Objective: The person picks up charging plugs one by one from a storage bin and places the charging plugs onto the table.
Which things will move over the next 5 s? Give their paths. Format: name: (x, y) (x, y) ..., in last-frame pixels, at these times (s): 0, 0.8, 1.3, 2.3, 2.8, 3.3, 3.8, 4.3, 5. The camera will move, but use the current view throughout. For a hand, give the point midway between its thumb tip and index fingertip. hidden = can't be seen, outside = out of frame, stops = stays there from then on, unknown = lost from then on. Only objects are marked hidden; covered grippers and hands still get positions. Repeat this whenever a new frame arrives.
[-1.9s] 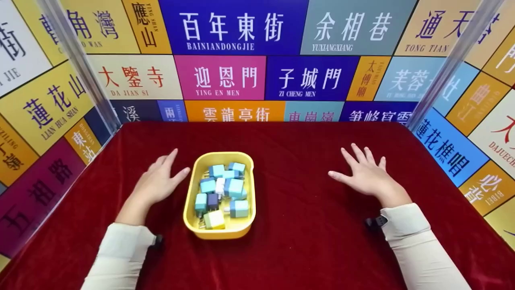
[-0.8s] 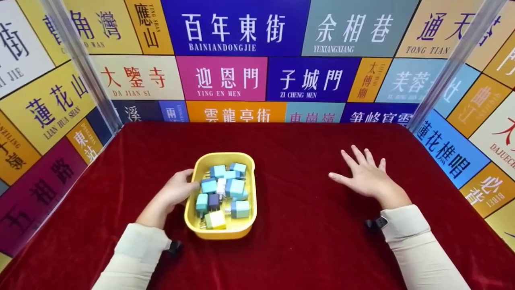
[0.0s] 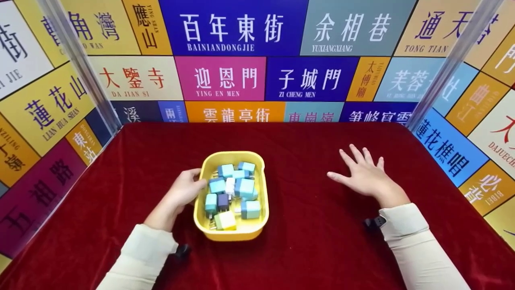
yellow plastic storage bin: (232, 196) (240, 201) stops
teal and blue charging plug: (245, 187) (245, 187) (245, 187) (245, 187) (245, 187) (245, 187) (251, 194) (250, 201) (251, 197)
left hand: (212, 172) (221, 176) (223, 180) stops

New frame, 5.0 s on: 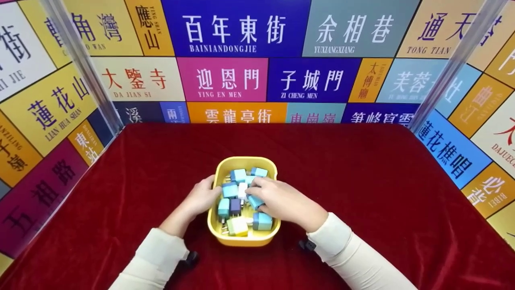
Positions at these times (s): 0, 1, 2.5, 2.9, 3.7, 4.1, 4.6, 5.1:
teal and blue charging plug: (255, 200) (266, 180) (291, 179) stops
right hand: (257, 197) (265, 175) (290, 176) stops

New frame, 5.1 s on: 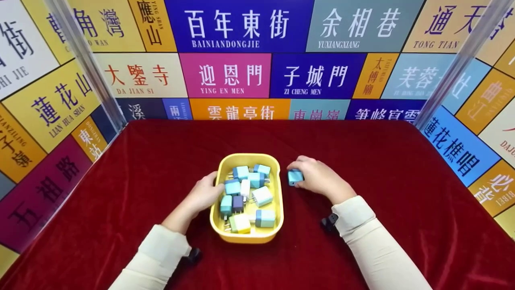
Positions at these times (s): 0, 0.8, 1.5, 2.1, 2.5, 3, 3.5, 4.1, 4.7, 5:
right hand: (296, 173) (297, 164) (271, 180) (261, 196) stops

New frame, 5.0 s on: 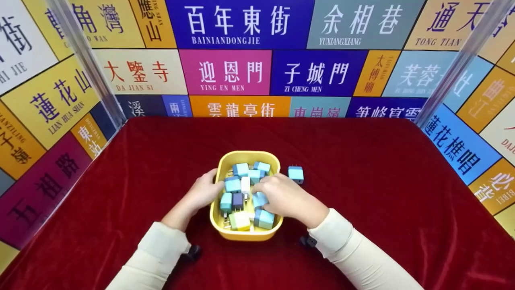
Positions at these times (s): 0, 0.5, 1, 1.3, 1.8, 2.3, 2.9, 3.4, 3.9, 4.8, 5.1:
light blue charging plug: (260, 198) (259, 196) (262, 189) (268, 185) (278, 177) (289, 169) (305, 167) (314, 171) (316, 173) stops
right hand: (263, 197) (262, 194) (265, 187) (270, 182) (279, 174) (291, 168) (309, 166) (318, 169) stops

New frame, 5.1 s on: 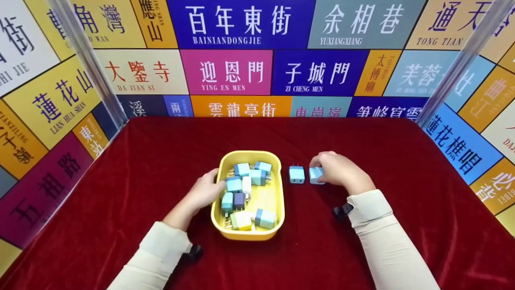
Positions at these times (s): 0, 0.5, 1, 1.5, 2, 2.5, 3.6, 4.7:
right hand: (320, 171) (321, 172) (321, 172) (320, 167) (304, 164) (284, 176) (262, 208) (265, 201)

